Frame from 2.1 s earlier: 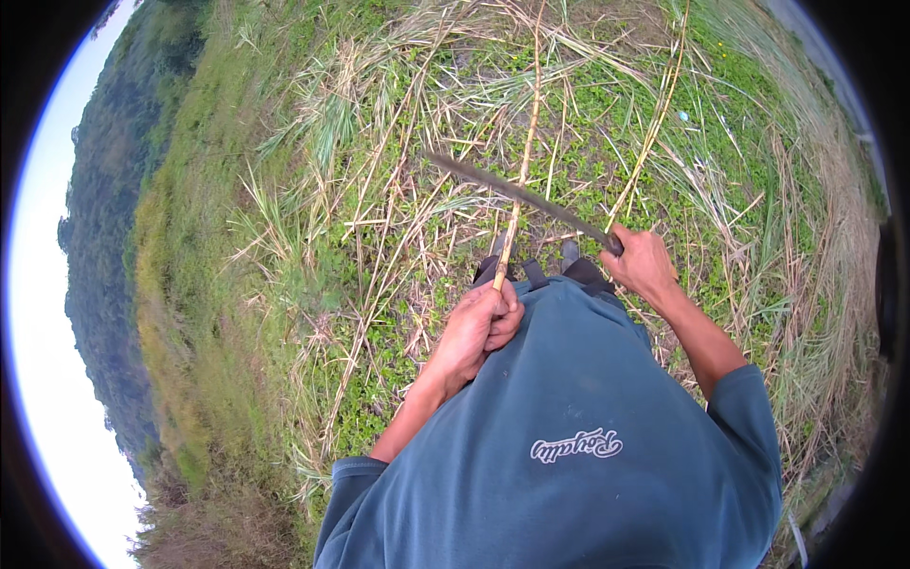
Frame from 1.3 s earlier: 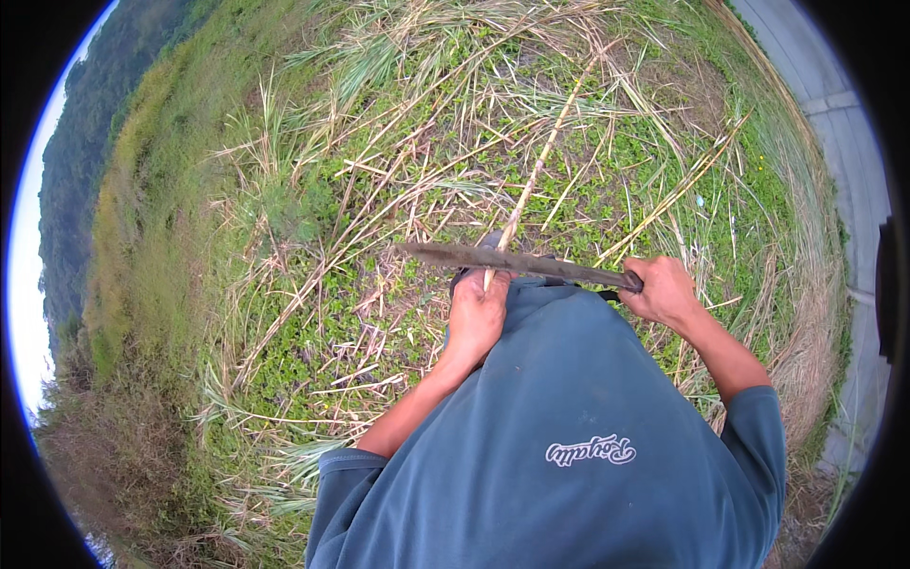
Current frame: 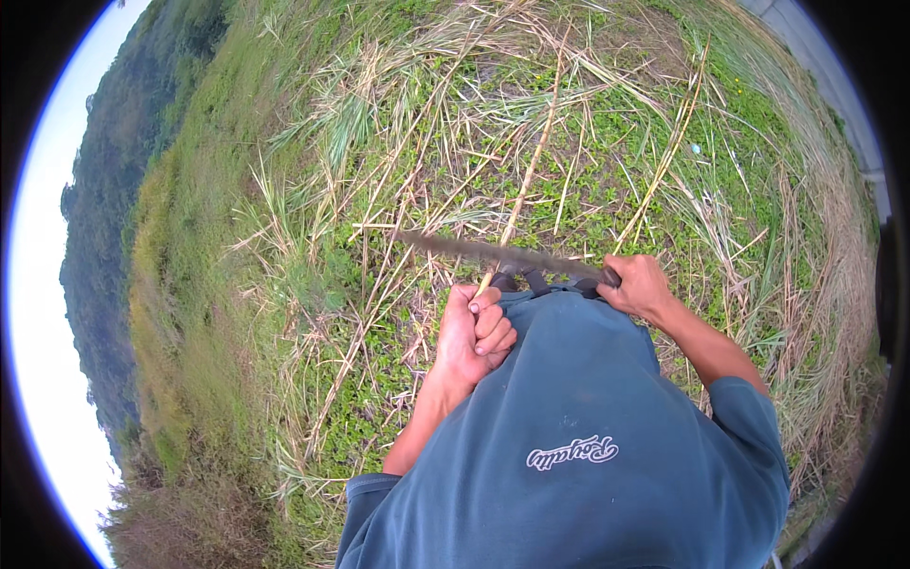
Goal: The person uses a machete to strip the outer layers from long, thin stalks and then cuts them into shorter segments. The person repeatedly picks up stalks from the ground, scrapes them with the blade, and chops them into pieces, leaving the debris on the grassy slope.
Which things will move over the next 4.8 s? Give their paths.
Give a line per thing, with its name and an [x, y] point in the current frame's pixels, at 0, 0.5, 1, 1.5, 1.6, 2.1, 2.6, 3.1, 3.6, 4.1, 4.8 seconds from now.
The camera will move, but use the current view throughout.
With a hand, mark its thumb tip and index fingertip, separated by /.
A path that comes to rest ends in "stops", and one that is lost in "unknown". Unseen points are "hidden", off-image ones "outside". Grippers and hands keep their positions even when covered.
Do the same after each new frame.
machete with wooden handle: [519, 259] [508, 205] [526, 201] [539, 218] [539, 216] [527, 215] [541, 121] [693, 123] [782, 176] [736, 113] [634, 146]
thin yellowish cane stalk: [535, 159] [539, 133] [549, 142] [548, 157] [542, 159] [544, 167] [563, 165] [666, 194] [735, 234] [726, 178] hidden
left hand: [477, 285]/[473, 311] [452, 261]/[440, 297] [454, 266]/[445, 298] [467, 288]/[465, 318] [462, 290]/[460, 319] [474, 305]/[475, 334] [528, 315]/[512, 342] [561, 300]/[532, 332] [499, 241]/[483, 256] [451, 195]/[447, 209] [434, 380]/[442, 389]
right hand: [604, 285]/[613, 276] [577, 268]/[587, 256] [601, 243]/[608, 238] [609, 250]/[617, 244] [602, 254]/[610, 248] [598, 241]/[606, 237] [539, 184]/[562, 198] [660, 171]/[660, 176] [730, 230]/[734, 226] [722, 172]/[724, 179] [637, 300]/[647, 311]

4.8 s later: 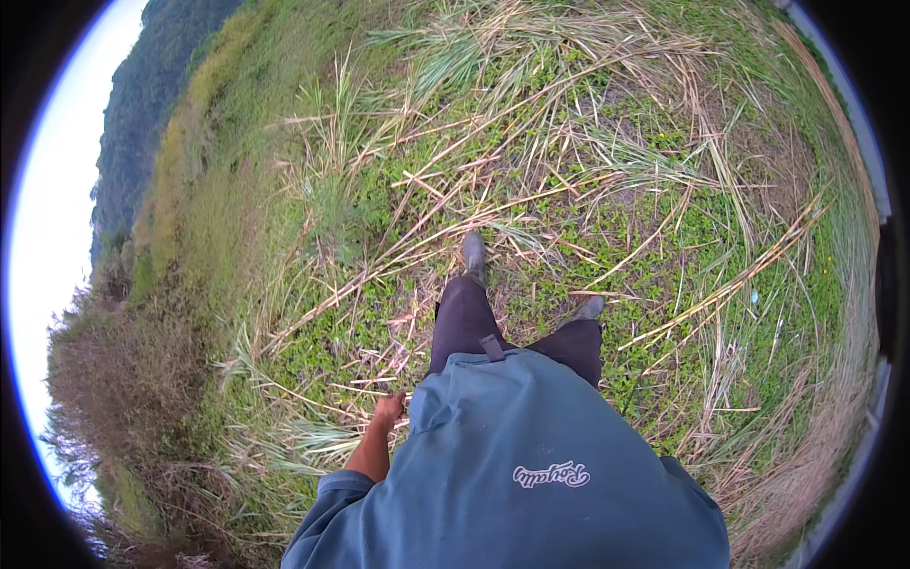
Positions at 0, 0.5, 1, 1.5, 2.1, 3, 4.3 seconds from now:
machete with wooden handle: [703, 314] [629, 283] [589, 291] [527, 197] [540, 70] [519, 111] [525, 119]
long pale cane stalk: [415, 232] [415, 232] [453, 210] [341, 207] [315, 297] [368, 273] [351, 300]
left hand: [402, 393]/[404, 403] [408, 250]/[406, 257] [426, 241]/[424, 245] [330, 236]/[320, 242] [288, 313]/[279, 311] [363, 278]/[354, 274] [334, 330]/[323, 339]
right hand: [610, 418]/[611, 430] [612, 327]/[617, 342] [567, 330]/[573, 342] [513, 257]/[523, 268] [498, 85]/[485, 83] [494, 158]/[496, 157] [510, 194]/[518, 201]

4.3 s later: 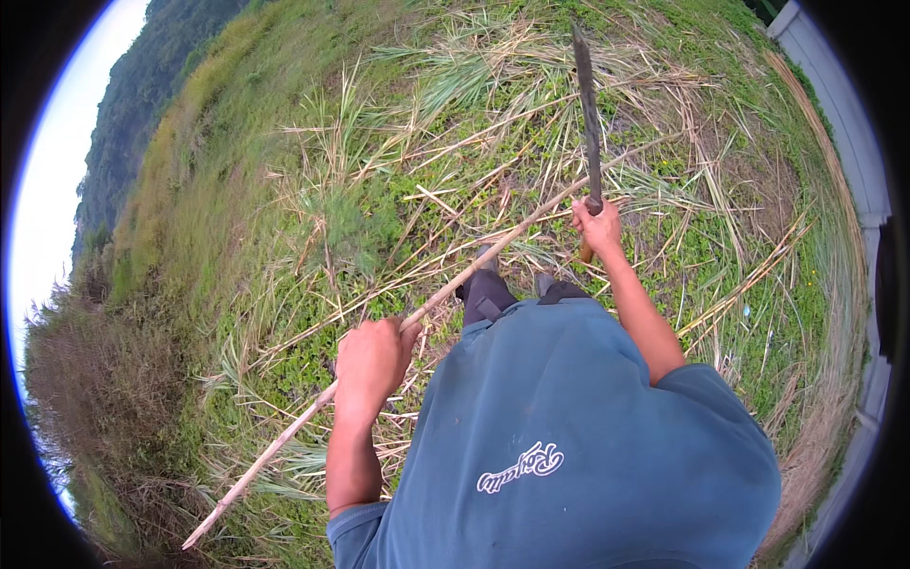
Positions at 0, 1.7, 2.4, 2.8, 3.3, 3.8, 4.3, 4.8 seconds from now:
machete with wooden handle: [591, 135] [629, 221] [612, 204] [586, 252] [582, 210] [614, 211] [640, 217] [641, 213]
long pale cane stalk: [448, 289] [447, 269] [457, 244] [482, 334] [448, 261] [449, 254] [438, 264] [431, 255]
left hand: [416, 325]/[396, 337] [218, 400]/[200, 436] [208, 389]/[193, 422] [168, 409]/[199, 434] [197, 348]/[208, 385] [200, 350]/[211, 382] [213, 360]/[221, 387] [233, 381]/[233, 404]
right hand: [574, 202]/[578, 209] [601, 232]/[620, 249] [652, 274]/[658, 275] [644, 301]/[653, 301] [624, 282]/[630, 286] [646, 274]/[654, 274] [659, 264]/[668, 269] [652, 258]/[660, 263]

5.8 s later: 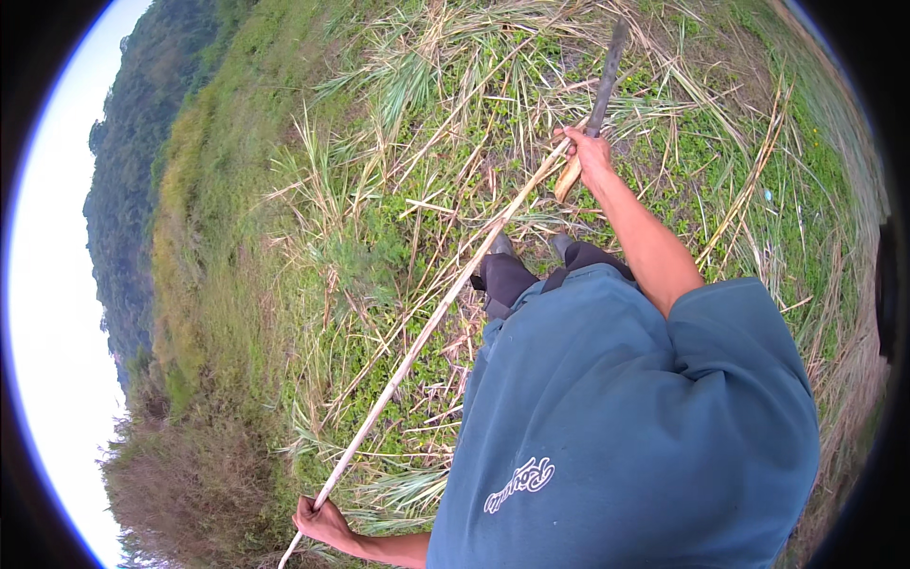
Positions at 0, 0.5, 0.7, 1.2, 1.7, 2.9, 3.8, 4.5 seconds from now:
machete with wooden handle: [601, 102] [552, 95] [537, 93] [467, 212] [539, 100] [541, 35] [485, 162] [507, 74]
long pale cane stalk: [452, 294] [484, 249] [493, 231] [493, 219] [504, 218] [524, 193] [490, 204] [507, 227]
left hand: [316, 497]/[322, 511] [460, 342]/[442, 333] [473, 301]/[473, 305] [469, 307]/[482, 332] [474, 358]/[482, 383] [476, 378]/[470, 375] [486, 335]/[492, 340] [491, 354]/[496, 364]
right hand: [565, 130]/[566, 134] [514, 162]/[532, 167] [504, 164]/[525, 170] [565, 201]/[570, 196] [611, 136]/[613, 129] [529, 131]/[543, 136] [577, 147]/[589, 138] [509, 186]/[531, 176]

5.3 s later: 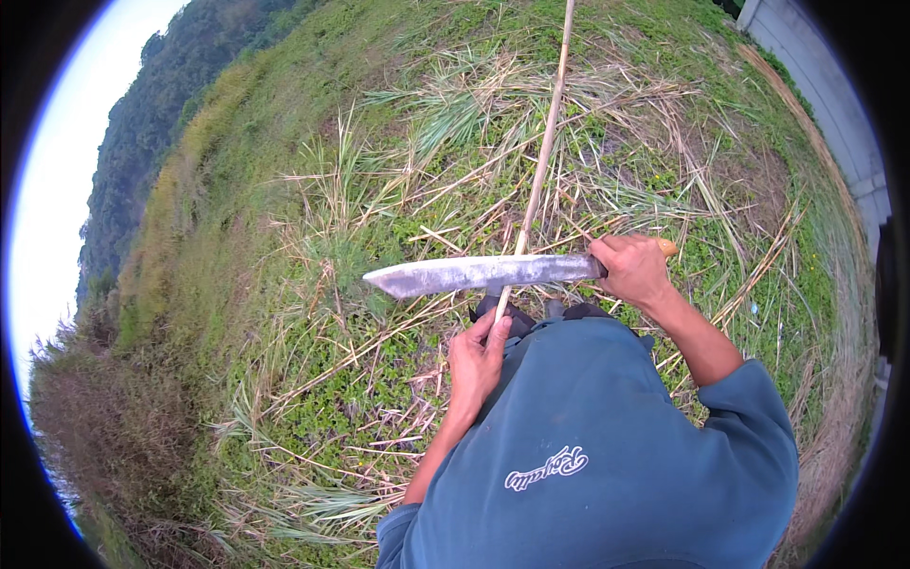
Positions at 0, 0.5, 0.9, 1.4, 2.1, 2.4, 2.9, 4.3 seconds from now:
machete with wooden handle: [505, 270] [579, 149] [544, 229] [576, 182] [553, 266] [588, 191] [648, 109] [582, 120]
long pale cane stalk: [523, 239] [532, 257] [533, 263] [524, 253] [530, 248] [515, 244] [559, 235] [528, 250]
left hand: [508, 324]/[503, 316] [499, 361]/[493, 350] [491, 371]/[481, 359] [488, 362]/[477, 349] [472, 373]/[466, 359] [475, 373]/[469, 360] [458, 420]/[456, 413] [481, 377]/[476, 400]
right hand: [605, 260]/[608, 252] [637, 199]/[643, 195] [629, 233]/[636, 225] [636, 228]/[642, 223] [641, 247]/[644, 239] [649, 227]/[655, 221] [625, 141]/[626, 154] [633, 183]/[642, 183]

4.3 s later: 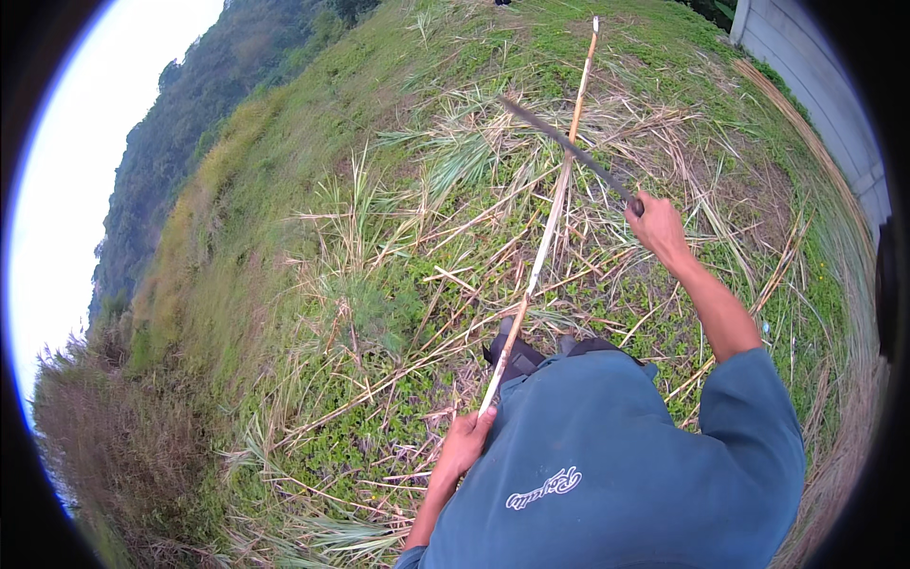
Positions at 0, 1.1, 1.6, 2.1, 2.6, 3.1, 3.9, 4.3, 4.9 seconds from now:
machete with wooden handle: [580, 156] [532, 313] [537, 308] [557, 238] [539, 288] [532, 293] [632, 196] [646, 130] [598, 152]
long pale cane stalk: [533, 284] [511, 280] [512, 289] [512, 298] [525, 307] [528, 312] [535, 292] [557, 287] [548, 243]
left hand: [490, 406]/[487, 429] [485, 397]/[479, 404] [480, 400]/[471, 406] [474, 413]/[465, 414] [478, 413]/[480, 428] [478, 409]/[493, 437] [455, 435]/[462, 463] [447, 454]/[453, 475] [520, 325]/[534, 336]
right hand: [631, 214]/[640, 214] [607, 293]/[618, 286] [611, 283]/[622, 276] [621, 255]/[629, 250] [614, 279]/[623, 272] [607, 292]/[616, 284] [627, 216]/[636, 222] [617, 172]/[620, 181] [580, 214]/[588, 231]

